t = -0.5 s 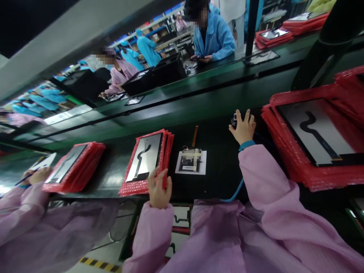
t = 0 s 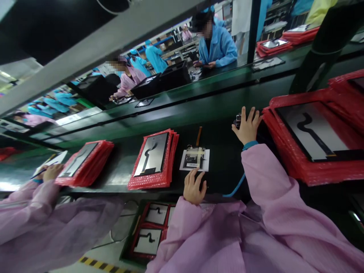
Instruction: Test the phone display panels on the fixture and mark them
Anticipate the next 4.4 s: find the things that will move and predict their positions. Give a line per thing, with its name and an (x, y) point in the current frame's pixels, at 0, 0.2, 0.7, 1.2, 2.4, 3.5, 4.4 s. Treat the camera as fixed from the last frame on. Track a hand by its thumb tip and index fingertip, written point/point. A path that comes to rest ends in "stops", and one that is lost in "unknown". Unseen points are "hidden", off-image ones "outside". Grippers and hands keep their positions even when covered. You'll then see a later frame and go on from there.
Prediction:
display panel with black flex cable: (312, 131) (312, 131) (312, 131) (316, 130) (296, 152) (228, 156) hidden
red bubble sleeve: (312, 136) (312, 136) (312, 136) (315, 135) (298, 153) (230, 162) hidden
left hand: (203, 180)/(204, 172) (202, 180)/(203, 172) (257, 181)/(263, 174) (292, 152)/(296, 147) (289, 155)/(282, 152) (211, 157)/(224, 158) unknown
right hand: (232, 126)/(243, 108) (245, 135)/(258, 117) (307, 166)/(319, 159) (299, 157)/(303, 151) (308, 186)/(321, 177) (241, 167)/(242, 164) (261, 138)/(261, 137)

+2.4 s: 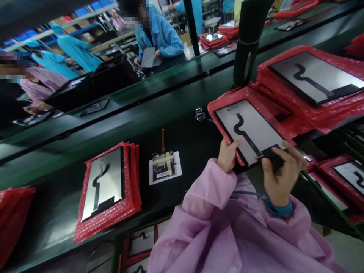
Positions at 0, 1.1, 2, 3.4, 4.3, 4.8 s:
display panel with black flex cable: (249, 131) (198, 151) hidden (198, 152) stops
red bubble sleeve: (251, 132) (202, 157) hidden (200, 156) stops
blue marker pen: (217, 124) (217, 124) (216, 119) (210, 164) (305, 112) (297, 105)
left hand: (245, 136)/(240, 134) (179, 159)/(194, 156) unknown
right hand: (262, 158)/(268, 147) (211, 159)/(212, 155) (222, 126)/(222, 125) (203, 161)/(211, 169) (293, 102)/(302, 109) (275, 108)/(282, 113)

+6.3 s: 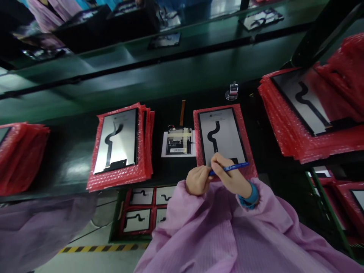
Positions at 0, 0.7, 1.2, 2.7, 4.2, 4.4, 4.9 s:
blue marker pen: (229, 168) (252, 124) (258, 119) stops
orange flex cable: (183, 112) (183, 112) (183, 112) (171, 108) (193, 124) stops
left hand: (212, 176)/(214, 174) (219, 171)/(213, 160) (213, 167)/(215, 163) (178, 103)/(177, 100) (198, 123)/(199, 127) stops
right hand: (211, 163)/(215, 170) (242, 129)/(243, 131) (238, 167)/(238, 145) (207, 134)/(207, 111) (204, 123)/(206, 128) stops

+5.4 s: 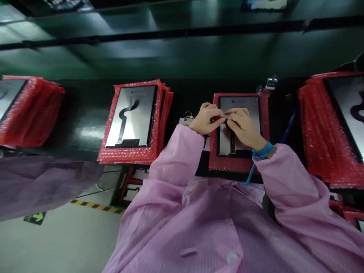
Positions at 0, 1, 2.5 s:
orange flex cable: (216, 118) (216, 118) (209, 109)
left hand: (223, 119)/(220, 122) (224, 118)/(223, 122) (204, 147)/(206, 136)
right hand: (227, 120)/(228, 126) (228, 120)/(227, 125) (250, 103)/(242, 103)

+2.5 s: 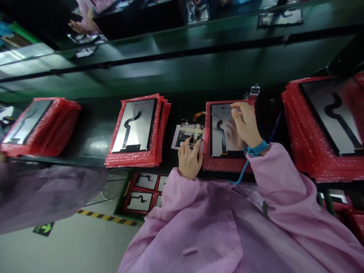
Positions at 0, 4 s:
display panel with black flex cable: (229, 130) (213, 122)
left hand: (199, 150)/(200, 140) (192, 129)/(203, 128)
right hand: (233, 109)/(229, 109) (201, 134)/(198, 125)

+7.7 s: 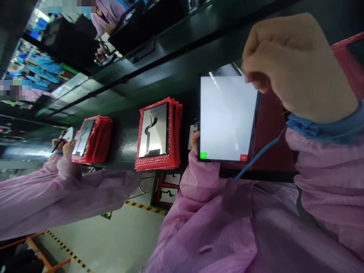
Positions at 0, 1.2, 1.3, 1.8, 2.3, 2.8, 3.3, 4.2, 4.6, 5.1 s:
display panel with black flex cable: hidden hidden hidden hidden hidden (229, 121) (238, 115) (247, 114) (250, 121) (278, 113)
clear protective film: (230, 106) hidden hidden hidden (267, 129) (231, 121) hidden hidden hidden hidden

